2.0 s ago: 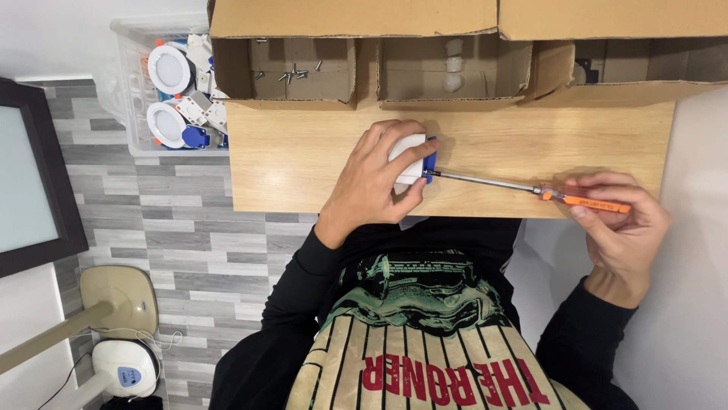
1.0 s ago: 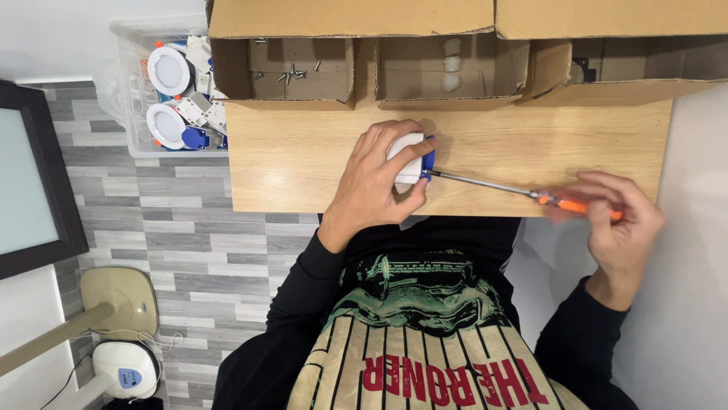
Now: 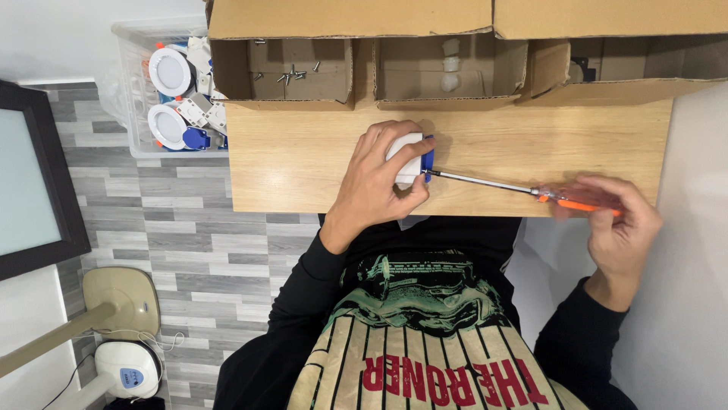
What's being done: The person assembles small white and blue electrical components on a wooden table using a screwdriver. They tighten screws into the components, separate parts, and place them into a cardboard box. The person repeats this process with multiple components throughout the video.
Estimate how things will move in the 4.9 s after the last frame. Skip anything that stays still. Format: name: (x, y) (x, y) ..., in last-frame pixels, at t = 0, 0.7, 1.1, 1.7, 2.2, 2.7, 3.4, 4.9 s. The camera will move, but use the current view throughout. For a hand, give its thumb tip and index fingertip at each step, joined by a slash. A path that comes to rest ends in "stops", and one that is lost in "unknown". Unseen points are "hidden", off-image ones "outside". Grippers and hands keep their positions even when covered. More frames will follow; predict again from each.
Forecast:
orange-handled screwdriver: (532, 191) (538, 194) (546, 195) (572, 196) (571, 186) (559, 190) (548, 195) (533, 197)
small silver screw: (424, 172) (425, 172) (429, 172) (310, 81) hidden hidden hidden hidden
left hand: (420, 173)/(430, 146) (424, 172)/(430, 145) (437, 174)/(434, 159) (310, 80)/(302, 79) (384, 154)/(371, 152) (431, 188)/(420, 138) (437, 184)/(430, 163) (435, 184)/(443, 166)
right hand: (594, 202)/(582, 183) (580, 213)/(596, 203) (594, 217)/(612, 208) (625, 221)/(640, 212) (623, 221)/(641, 207) (629, 204)/(640, 196) (616, 206)/(624, 197) (576, 219)/(587, 196)

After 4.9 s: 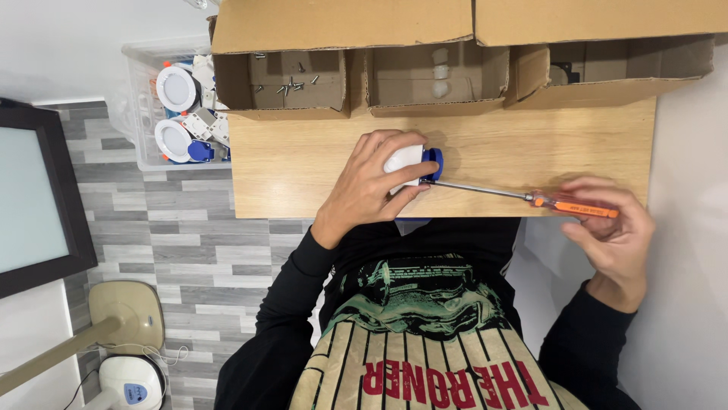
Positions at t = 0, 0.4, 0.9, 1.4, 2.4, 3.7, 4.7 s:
right hand: (569, 217)/(578, 194) (572, 207)/(577, 195) (581, 199)/(569, 188) (565, 212)/(585, 201) (583, 205)/(577, 183) (568, 213)/(591, 198) (585, 193)/(577, 193)

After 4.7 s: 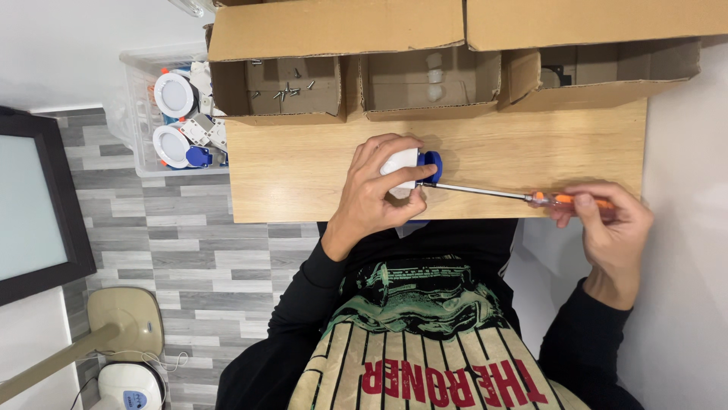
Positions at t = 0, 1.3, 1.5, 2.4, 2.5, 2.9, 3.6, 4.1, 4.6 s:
orange-handled screwdriver: (524, 197) (544, 201) (548, 200) (549, 194) (546, 194) (535, 192) (526, 197) (525, 197) (520, 203)
small silver screw: (420, 184) (321, 102) hidden hidden hidden hidden hidden hidden hidden
left hand: (417, 182)/(434, 170) (319, 110)/(308, 109) (306, 115)/(293, 117) (430, 192)/(416, 164) (428, 192)/(415, 169) (424, 190)/(423, 175) stops
right hand: (578, 193)/(570, 192) (598, 219)/(609, 212) (608, 218)/(616, 210) (619, 200)/(625, 190) (615, 200)/(620, 191) (598, 201)/(606, 192) (584, 197)/(586, 196) (564, 215)/(584, 204) (566, 203)/(571, 195)

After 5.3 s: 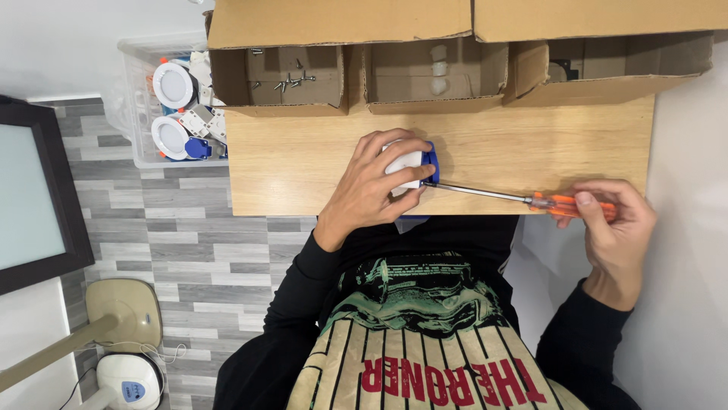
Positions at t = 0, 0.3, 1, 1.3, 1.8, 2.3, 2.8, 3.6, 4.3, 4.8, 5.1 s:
orange-handled screwdriver: (526, 200) (529, 195) (529, 196) (526, 199) (529, 195) (526, 198) (530, 195) (531, 196) (533, 206) (543, 175) (530, 157)
white socket housing: (403, 165) (402, 164) (403, 164) (402, 165) (402, 164) (402, 162) (402, 166) (401, 177) (403, 175) (403, 183) (403, 183)
blue and black socket insert: (430, 164) (429, 164) (430, 164) (429, 165) (431, 164) (430, 163) (429, 169) (428, 180) (427, 176) (430, 183) (430, 183)
small silver screw: (424, 183) (424, 182) (424, 183) (423, 182) (423, 182) (423, 180) (423, 184) (422, 190) (427, 190) (364, 150) hidden
left hand: (425, 185)/(431, 171) (426, 184)/(431, 171) (425, 183)/(430, 172) (423, 184)/(429, 172) (422, 181)/(430, 171) (420, 180)/(427, 172) (416, 184)/(425, 177) (422, 190)/(426, 182) (430, 194)/(431, 176) (361, 156)/(359, 156) (285, 106)/(276, 123)
right hand: (580, 191)/(579, 190) (574, 208)/(592, 197) (572, 208)/(584, 203) (587, 197)/(575, 183) (570, 210)/(587, 194) (573, 195)/(579, 189) (592, 196)/(580, 181) (586, 199)/(575, 197) (579, 234)/(586, 222) (589, 201)/(596, 198) (573, 178)/(583, 173)

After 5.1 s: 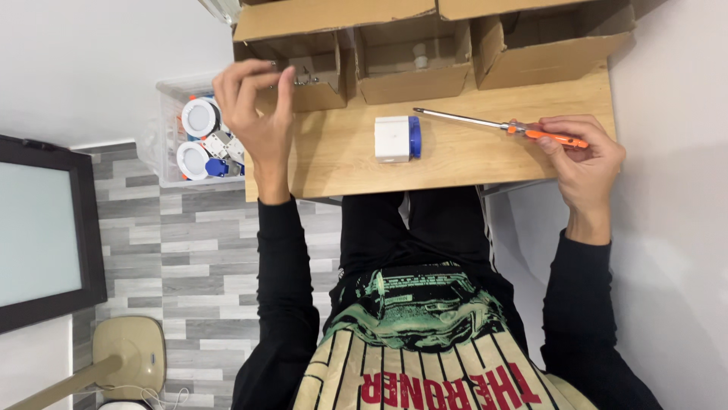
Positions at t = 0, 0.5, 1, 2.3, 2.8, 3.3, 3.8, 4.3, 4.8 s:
orange-handled screwdriver: (503, 125) (489, 119) (488, 123) (478, 119) (478, 119) (478, 119) (478, 119) (468, 113) (551, 86)
white socket housing: (391, 138) (399, 145) (421, 143) (430, 148) stops
blue and black socket insert: (414, 137) (415, 142) (433, 137) (418, 115) (404, 74) outside outside outside outside
thin black gasket: hidden hidden hidden (430, 113) (424, 68) outside (525, 28) hidden hidden
left hand: (291, 68)/(284, 82) (420, 167)/(427, 120) (443, 167)/(448, 116) (429, 152)/(426, 97) (423, 115)/(412, 46) outside outside outside outside
right hand: (540, 132)/(547, 127) (512, 131)/(525, 118) (512, 132)/(519, 122) (442, 99)/(436, 85) (434, 46)/(432, 47) outside (528, 60)/(528, 52) (458, 117)/(457, 107) (533, 87)/(523, 72)

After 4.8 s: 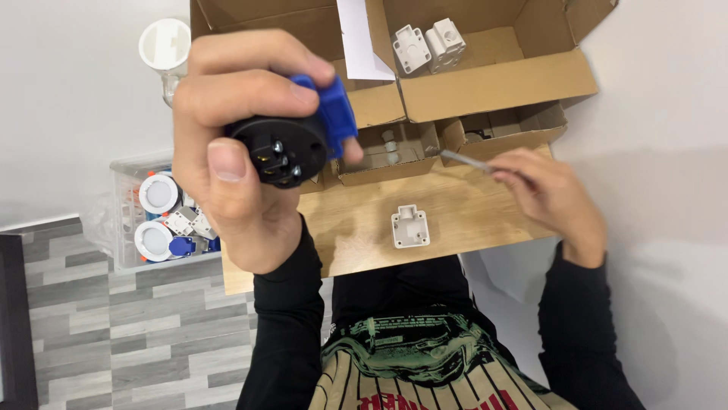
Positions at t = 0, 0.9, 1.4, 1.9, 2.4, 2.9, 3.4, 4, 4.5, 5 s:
orange-handled screwdriver: (510, 175) (564, 78) (482, 87) (482, 87) (449, 87) (436, 119) (470, 112) (468, 108) (441, 132) (463, 117)
blue and black socket insert: (293, 134) (245, 107) (294, 73) (316, 77) (292, 69) (297, 97) (292, 100) (307, 96) (296, 98) (285, 93)
left hand: (226, 142)/(301, 99) (134, 102)/(300, 81) (204, 53)/(329, 46) (244, 57)/(346, 54) (239, 38)/(318, 58) (255, 116)/(332, 82) (211, 116)/(330, 82) (231, 95)/(338, 82) (259, 131)/(334, 83) (211, 115)/(326, 78)
right hand: (496, 178)/(485, 166) (561, 80)/(556, 43) (464, 62)/(434, 81) (470, 55)/(425, 84) (421, 64)/(384, 83) (418, 116)/(387, 107) (446, 85)/(412, 114) (422, 95)/(401, 111) (423, 134)/(382, 124) (458, 85)/(406, 104)

